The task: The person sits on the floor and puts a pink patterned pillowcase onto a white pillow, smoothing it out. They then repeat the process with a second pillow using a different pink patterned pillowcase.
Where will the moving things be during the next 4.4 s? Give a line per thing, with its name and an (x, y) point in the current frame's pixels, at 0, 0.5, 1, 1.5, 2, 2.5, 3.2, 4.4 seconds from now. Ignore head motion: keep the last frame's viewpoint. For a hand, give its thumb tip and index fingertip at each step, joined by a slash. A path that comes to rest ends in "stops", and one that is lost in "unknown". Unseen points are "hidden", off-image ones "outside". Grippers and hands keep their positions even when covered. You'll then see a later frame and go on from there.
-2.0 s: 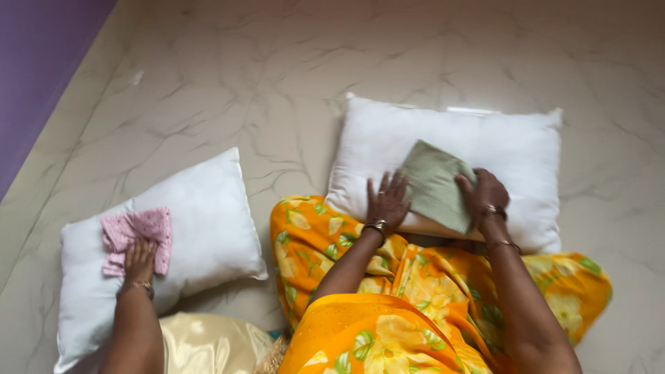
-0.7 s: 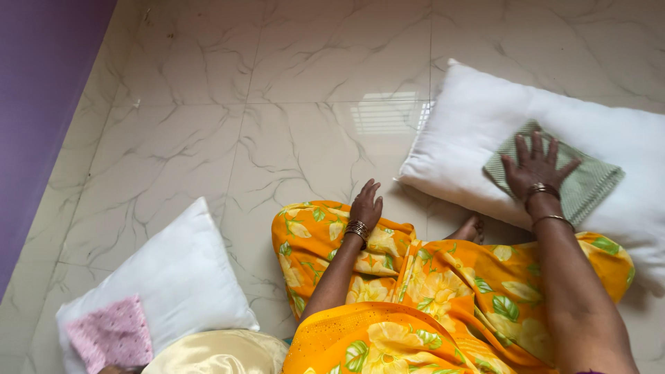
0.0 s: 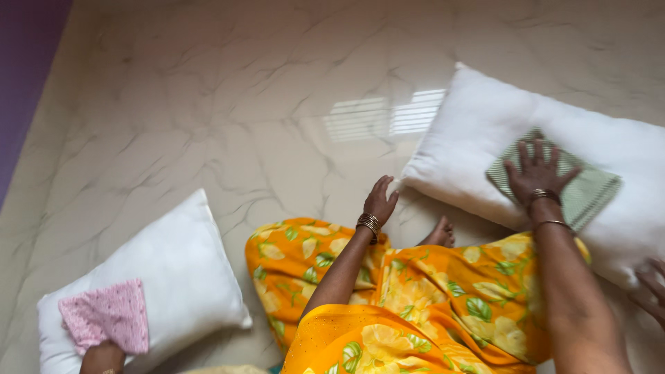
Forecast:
white pillow: (151, 286) (151, 286) (145, 289) (243, 186) (379, 174) (391, 174) (388, 165) (388, 165)
pink patterned pillowcase: (106, 317) (106, 317) (119, 292) (230, 180) (370, 181) (386, 184) (403, 208) (394, 241)
left hand: (397, 194)/(390, 178) (263, 264)/(226, 264) (229, 222)/(229, 225) (327, 183)/(330, 182) (419, 234)/(421, 234) (361, 198)/(352, 195) (358, 182)/(352, 179) (387, 193)/(385, 188)

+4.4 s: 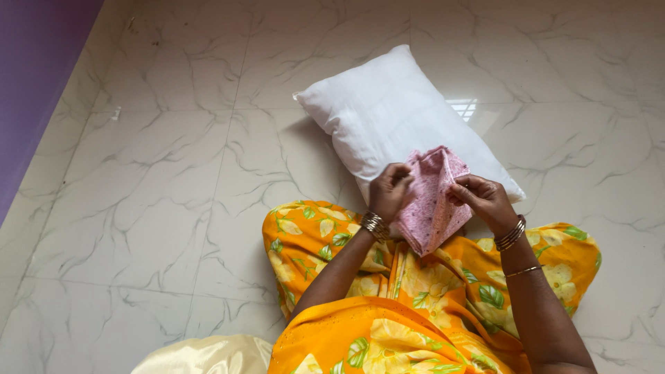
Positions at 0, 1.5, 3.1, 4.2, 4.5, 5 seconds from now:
pink patterned pillowcase: (431, 199) (408, 174) (381, 132) (380, 153) (390, 149) (385, 174)
left hand: (408, 177)/(406, 173) (345, 119)/(350, 113) (287, 231)/(281, 222) (331, 204)/(330, 199) (344, 206)/(344, 200) (304, 234)/(307, 224)
right hand: (458, 189)/(452, 185) (521, 156)/(522, 150) (373, 63)/(367, 52) (430, 211)/(439, 194) (396, 210)/(411, 188) (467, 216)/(465, 203)

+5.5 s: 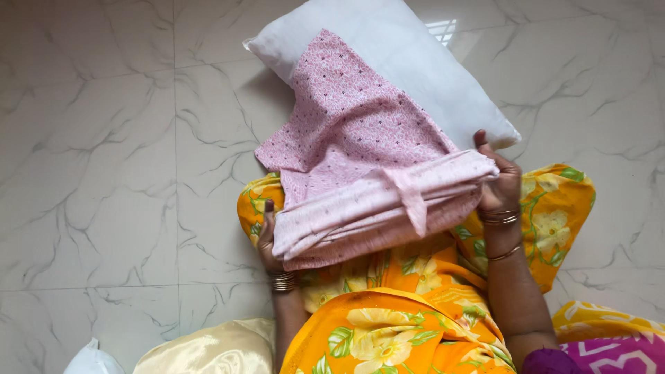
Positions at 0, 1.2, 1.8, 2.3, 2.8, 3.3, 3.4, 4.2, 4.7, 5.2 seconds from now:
white pillow: (405, 78) (405, 78) (405, 78) (405, 78) (405, 78) (384, 91) (377, 98) (479, 240) (473, 231) (445, 234)
pink patterned pillowcase: (364, 161) (367, 165) (376, 158) (374, 180) (376, 176) (319, 217) (312, 218) (287, 129) (295, 141) (307, 134)
left hand: (277, 226)/(278, 211) (311, 234)/(304, 222) (302, 230)/(306, 218) (277, 223)/(290, 209) (365, 217)/(363, 206) (239, 206)/(257, 191) (232, 196)/(253, 181) (268, 103)/(276, 97) (320, 154)/(325, 150) (296, 199)/(289, 189)
right hand: (484, 153)/(475, 139) (481, 190)/(479, 183) (502, 175)/(498, 161) (488, 154)/(476, 142) (473, 150)/(456, 136) (445, 98)/(470, 79) (440, 89)/(451, 81) (555, 165)/(554, 145) (394, 113)/(384, 94) (379, 113)/(378, 101)

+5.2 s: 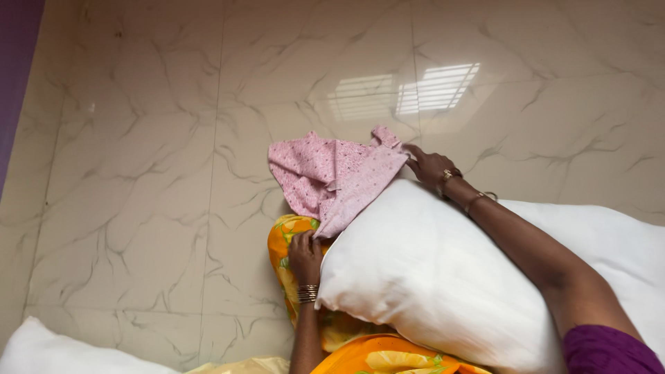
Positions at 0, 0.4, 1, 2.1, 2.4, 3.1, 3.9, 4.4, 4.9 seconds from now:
white pillow: (468, 286) (476, 285) (484, 274) (495, 279) (498, 282) (518, 286) (517, 260) (529, 258) (528, 253)
pink patterned pillowcase: (335, 179) (336, 180) (328, 184) (320, 208) (314, 213) (369, 197) (379, 153) (384, 150) (372, 153)
left hand: (319, 240)/(314, 230) (324, 229)/(322, 224) (326, 243)/(323, 233) (389, 230)/(376, 228) (373, 182)/(367, 189) (458, 177)/(460, 175) (370, 229)/(360, 213) (387, 213)/(385, 213) (370, 203)/(357, 193)
right hand: (403, 164)/(402, 153) (386, 224)/(387, 218) (391, 205)/(392, 201) (412, 182)/(424, 172) (411, 182)/(417, 178) (404, 202)/(405, 192) (426, 194)/(428, 168) (420, 211)/(413, 203) (413, 213)/(403, 205)

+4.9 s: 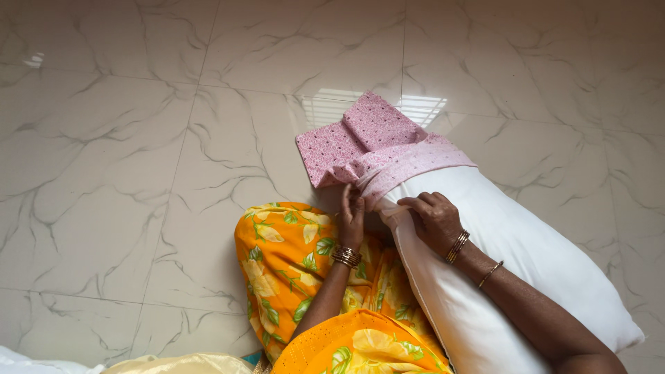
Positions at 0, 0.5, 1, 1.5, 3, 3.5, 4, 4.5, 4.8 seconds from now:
white pillow: (504, 265) (505, 271) (507, 272) (493, 281) (511, 270) (457, 216) (429, 213) (436, 208) (436, 213)
pink patterned pillowcase: (374, 151) (363, 159) (364, 166) (362, 162) (397, 157) (396, 54) (344, 100) (354, 135) (362, 123)
left hand: (363, 199)/(351, 187) (380, 218)/(380, 218) (394, 228)/(391, 229) (412, 186)/(393, 181) (476, 156)/(472, 152) (362, 155)/(357, 154) (334, 164)/(331, 162) (373, 200)/(369, 189) (405, 164)/(388, 146)
right hand: (409, 213)/(402, 203) (399, 215)/(394, 206) (386, 217)/(379, 204) (427, 214)/(430, 191) (542, 212)/(544, 210) (388, 271)/(385, 261) (417, 166)/(415, 137) (362, 196)/(360, 179) (363, 192)/(361, 178)

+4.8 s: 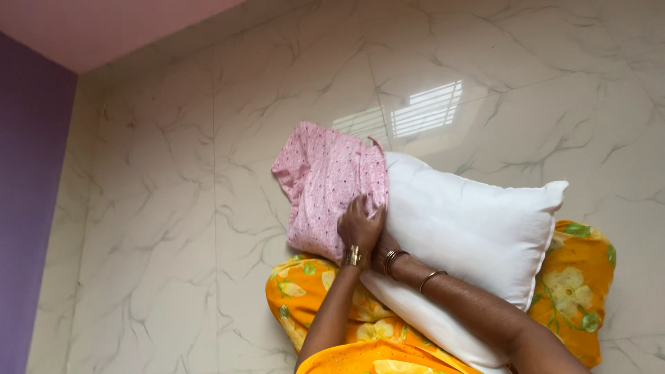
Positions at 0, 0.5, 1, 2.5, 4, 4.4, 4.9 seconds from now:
white pillow: (442, 239) (434, 242) (442, 237) (391, 224) (405, 246) (406, 247) (394, 246)
pink patterned pillowcase: (330, 187) (341, 192) (371, 176) (325, 141) (321, 184) (349, 182) (356, 187)
left hand: (385, 208)/(364, 197) (422, 171)/(420, 172) (370, 248)/(354, 233) (306, 235)/(302, 226) (382, 174)/(379, 173) (419, 190)/(409, 194) (352, 242)/(345, 231)
right hand: (362, 244)/(357, 229) (360, 256)/(355, 241) (357, 250)/(354, 233) (345, 306)/(347, 304) (415, 221)/(426, 203) (407, 219)/(407, 217) (412, 215)/(410, 213)

